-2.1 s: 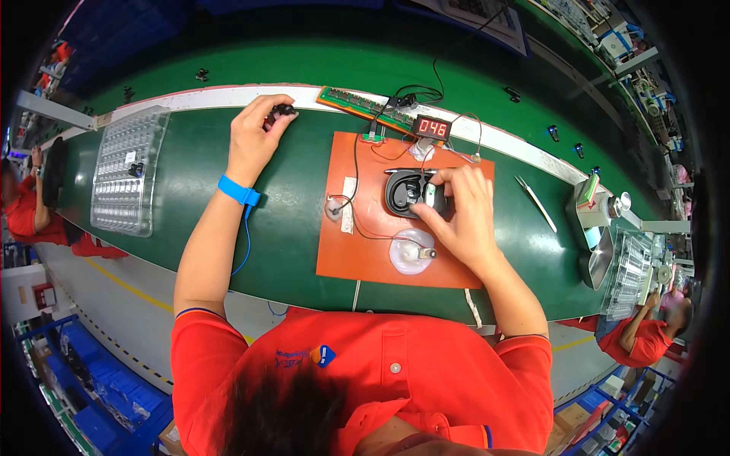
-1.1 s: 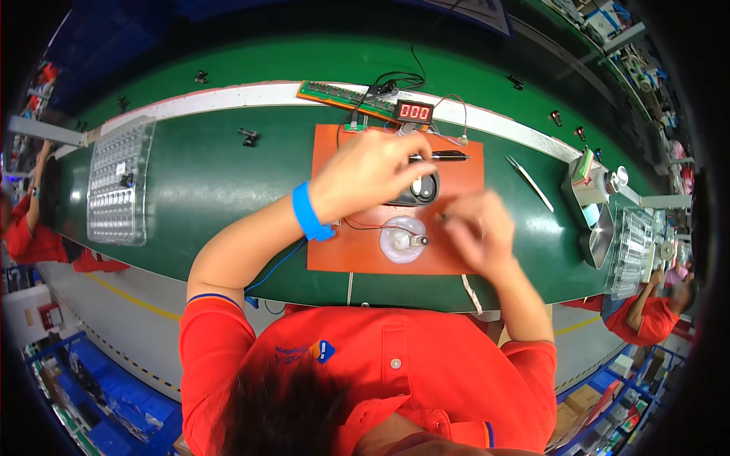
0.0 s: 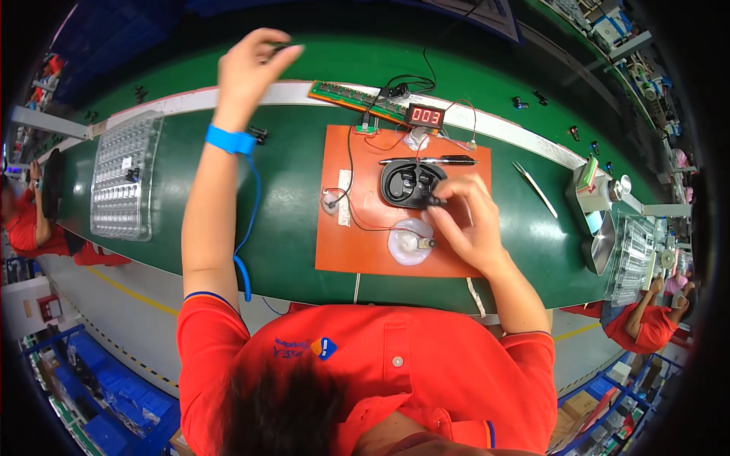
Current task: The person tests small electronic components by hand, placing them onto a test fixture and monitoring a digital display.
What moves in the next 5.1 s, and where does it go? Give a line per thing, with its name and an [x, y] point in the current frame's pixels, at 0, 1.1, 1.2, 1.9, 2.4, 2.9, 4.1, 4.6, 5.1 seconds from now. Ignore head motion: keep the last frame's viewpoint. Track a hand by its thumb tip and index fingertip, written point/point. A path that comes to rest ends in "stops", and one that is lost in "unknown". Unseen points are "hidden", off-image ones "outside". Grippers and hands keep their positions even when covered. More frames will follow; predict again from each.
small black earbud: [433, 201] [560, 129] [574, 120] stops
small black earbud: [277, 48] [423, 186] [423, 186] [441, 240] [454, 223] [557, 118] stops
small black earbud: [258, 135] [258, 135] [258, 135] [253, 137] [264, 138] [347, 149] [433, 185] [450, 220] [431, 244]
small black earbud: hidden hidden [222, 136] [239, 140] [239, 136] [291, 158] [364, 106] [417, 172] [425, 188]
left hand: [297, 50]/[282, 47] [275, 107]/[264, 102] [254, 120]/[243, 117] [268, 137]/[255, 132] [268, 126]/[260, 130] [327, 145]/[320, 138] [363, 99]/[369, 87] [422, 178]/[426, 169] [431, 179]/[434, 166]
right hand: [432, 212]/[438, 192] [497, 110]/[505, 95] [462, 157]/[471, 131] [447, 243]/[450, 230] [464, 209]/[467, 200] [460, 146]/[466, 117] [428, 196]/[429, 174] [441, 231]/[445, 214] [437, 246]/[438, 239]

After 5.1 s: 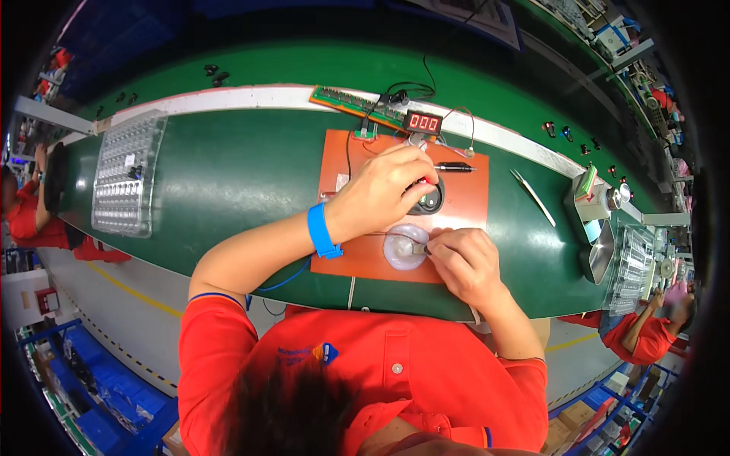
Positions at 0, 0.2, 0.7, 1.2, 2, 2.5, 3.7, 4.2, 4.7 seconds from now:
small black earbud: [427, 247] [488, 174] [562, 136] stops
small black earbud: [424, 194] [422, 191] [422, 191] [431, 193] [429, 246] [516, 104] [528, 118] stops
small black earbud: [219, 79] [219, 79] [235, 75] [356, 92] [419, 190] [427, 191] [424, 247] [501, 142] [506, 106]
small black earbud: [210, 70] [210, 70] [210, 70] [210, 70] [210, 70] [210, 70] [425, 172] [424, 189] [424, 189]
left hand: [429, 184]/[433, 172] [357, 96]/[364, 81] [232, 77]/[234, 65] [368, 100]/[372, 87] [429, 203]/[434, 183] [410, 163]/[421, 144] [443, 179]/[432, 169] [364, 78]/[356, 70] [187, 81]/[193, 73]
right hand: [435, 251]/[436, 244] [480, 180]/[484, 171] [461, 159]/[468, 136] [424, 208]/[433, 185] [446, 239]/[446, 231] [515, 105]/[521, 97] [440, 251]/[440, 239] [489, 147]/[493, 136] [461, 164]/[465, 143]

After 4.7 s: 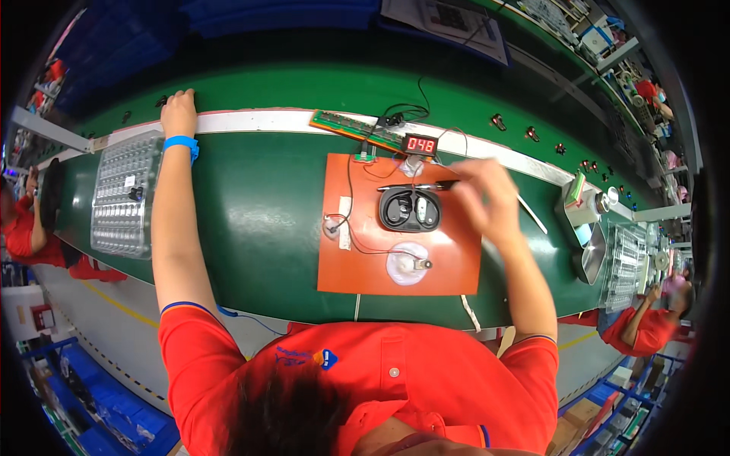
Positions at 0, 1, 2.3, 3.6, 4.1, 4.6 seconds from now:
small black earbud: [421, 209] [432, 262] [525, 131] stops
small black earbud: [155, 116] [155, 116] [435, 239] [501, 124] stops
small black earbud: [161, 101] [161, 101] [418, 204] [420, 212] stops
left hand: [186, 102]/[191, 93] [408, 147]/[400, 139] [434, 195]/[428, 190] [244, 83]/[246, 89] [240, 84]/[243, 90] [239, 93]/[240, 99]
right hand: [457, 184]/[461, 164] [443, 266]/[443, 258] [437, 239]/[445, 219] [600, 158]/[599, 151] unknown

